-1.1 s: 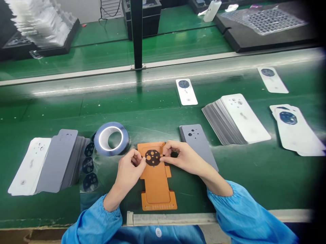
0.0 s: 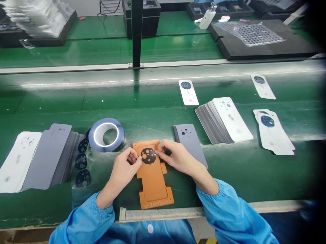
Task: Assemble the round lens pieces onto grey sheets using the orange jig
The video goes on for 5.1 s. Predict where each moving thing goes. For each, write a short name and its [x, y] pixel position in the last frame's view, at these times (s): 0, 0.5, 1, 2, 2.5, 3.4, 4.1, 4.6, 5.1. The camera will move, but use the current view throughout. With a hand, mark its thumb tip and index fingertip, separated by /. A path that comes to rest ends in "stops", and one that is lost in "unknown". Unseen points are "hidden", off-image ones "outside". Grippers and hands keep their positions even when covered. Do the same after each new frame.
grey sheet with white face: [191, 144] [191, 144] [190, 148] [156, 179] [150, 177] [150, 176] [138, 184] [154, 185] [155, 188]
left hand: [140, 158]/[136, 160] [139, 159]/[137, 159] [138, 161]/[138, 157] [133, 153]/[139, 151] [135, 153]/[139, 150] [141, 158]/[139, 144] [138, 158]/[139, 162] [144, 170]/[151, 164] [139, 158]/[144, 158]
right hand: [157, 152]/[161, 155] [187, 141]/[186, 122] [188, 137]/[189, 124] [167, 162]/[169, 149] [158, 162]/[153, 151] [155, 167]/[145, 156] [156, 179]/[151, 167] [168, 163]/[164, 156] [161, 167]/[158, 157]

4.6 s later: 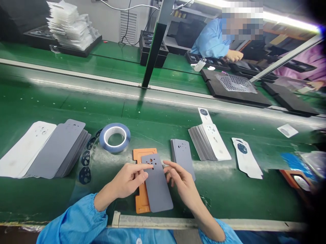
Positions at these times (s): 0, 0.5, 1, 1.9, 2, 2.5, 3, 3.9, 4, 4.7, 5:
round black lens piece: hidden hidden hidden hidden hidden hidden [159, 103] [191, 99] stops
grey sheet with white face: [156, 183] [158, 187] [159, 190] [124, 186] [127, 186] [162, 114] [158, 111] [188, 109] stops
round black lens piece: [85, 176] [85, 176] [85, 176] [85, 176] [85, 176] [85, 176] [84, 178] [101, 179] [108, 177] [144, 164] [145, 162]
clear film strip with lenses: [85, 167] [85, 167] [85, 167] [85, 167] [85, 167] [85, 167] [87, 170] [102, 167] [100, 165] [90, 171] [90, 171]
left hand: [147, 171]/[151, 169] [143, 160]/[145, 162] [148, 166]/[147, 170] [137, 161]/[136, 165] [133, 155]/[133, 157] [106, 172]/[107, 162] [90, 175]/[88, 171] [100, 169]/[106, 170] [94, 166]/[102, 169] [137, 166]/[133, 166] [137, 163]/[134, 165]
right hand: [166, 169]/[162, 164] [160, 171]/[157, 164] [158, 173]/[152, 167] [139, 165]/[137, 152] [139, 165]/[137, 154] [167, 108]/[164, 112] [162, 108]/[162, 111] [111, 181]/[105, 183] [119, 190]/[114, 192] [149, 167]/[151, 159] [150, 164]/[152, 160]

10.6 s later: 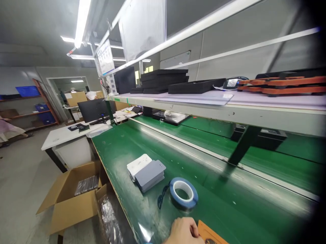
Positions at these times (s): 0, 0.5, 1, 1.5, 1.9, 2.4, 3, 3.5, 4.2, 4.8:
round black lens piece: [210, 241] [210, 241] [210, 241] hidden hidden hidden [198, 234] [255, 196] [269, 204] [269, 204]
grey sheet with white face: hidden outside outside outside outside outside outside [253, 205] [271, 215] [271, 215]
round black lens piece: [159, 199] [159, 199] [159, 199] [159, 199] [159, 199] [159, 199] [159, 199] [159, 199] [159, 199] [163, 212]
clear film strip with lenses: [161, 205] [161, 205] [161, 205] [161, 205] [161, 205] [161, 205] [161, 205] [161, 205] [158, 202] [161, 216]
left hand: [197, 241]/[195, 237] [192, 242]/[194, 243] [191, 242]/outside outside/[202, 234] outside/[205, 234] outside [193, 236]/[189, 231] unknown

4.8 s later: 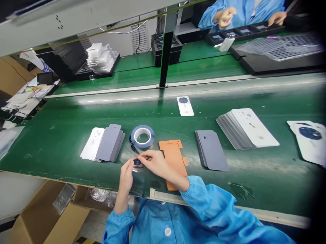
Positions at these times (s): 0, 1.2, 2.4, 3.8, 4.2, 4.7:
round black lens piece: [138, 162] [171, 151] stops
clear film strip with lenses: [138, 166] [130, 158] stops
left hand: [135, 160]/[139, 159] [165, 152]/[161, 154] [166, 152]/[161, 155] [165, 153]/[161, 155] [164, 158]/[162, 157] [163, 167]/[161, 160]
right hand: [140, 157]/[137, 160] [177, 151]/[178, 149] [178, 150]/[181, 149] [188, 145]/[188, 144] [206, 145]/[205, 132] [216, 135]/[215, 130]

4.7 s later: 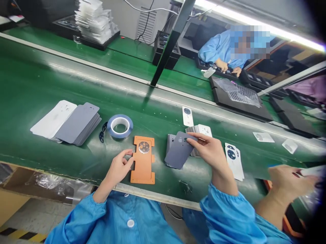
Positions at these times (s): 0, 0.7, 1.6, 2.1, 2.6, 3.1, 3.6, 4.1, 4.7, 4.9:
round black lens piece: [144, 147] hidden hidden [137, 147] [159, 103] [164, 104] stops
grey sheet with white face: [179, 150] [145, 159] [143, 159] [134, 161] [157, 109] [165, 110] stops
round black lens piece: [102, 137] [102, 137] [102, 137] [102, 137] [102, 137] [111, 144] [114, 150] [123, 149] [146, 146] [147, 146]
clear film strip with lenses: [100, 144] [100, 144] [100, 144] [100, 144] [100, 144] [109, 151] [109, 156] [112, 156] [109, 135] [109, 135]
left hand: [133, 158]/[133, 151] [139, 160]/[138, 151] [139, 157]/[143, 148] [133, 150]/[133, 149] [104, 146]/[97, 137] [111, 149]/[111, 144] [113, 153]/[114, 150] [116, 151]/[116, 149] [104, 148]/[97, 139] [132, 153]/[131, 147]
right hand: [185, 138]/[185, 135] [148, 146]/[146, 141] [147, 160]/[147, 151] [142, 164]/[144, 148] [159, 110]/[161, 107] [135, 134]/[134, 136] [115, 144]/[112, 142] [114, 154]/[114, 145] [147, 143]/[146, 140] [148, 144]/[147, 141]

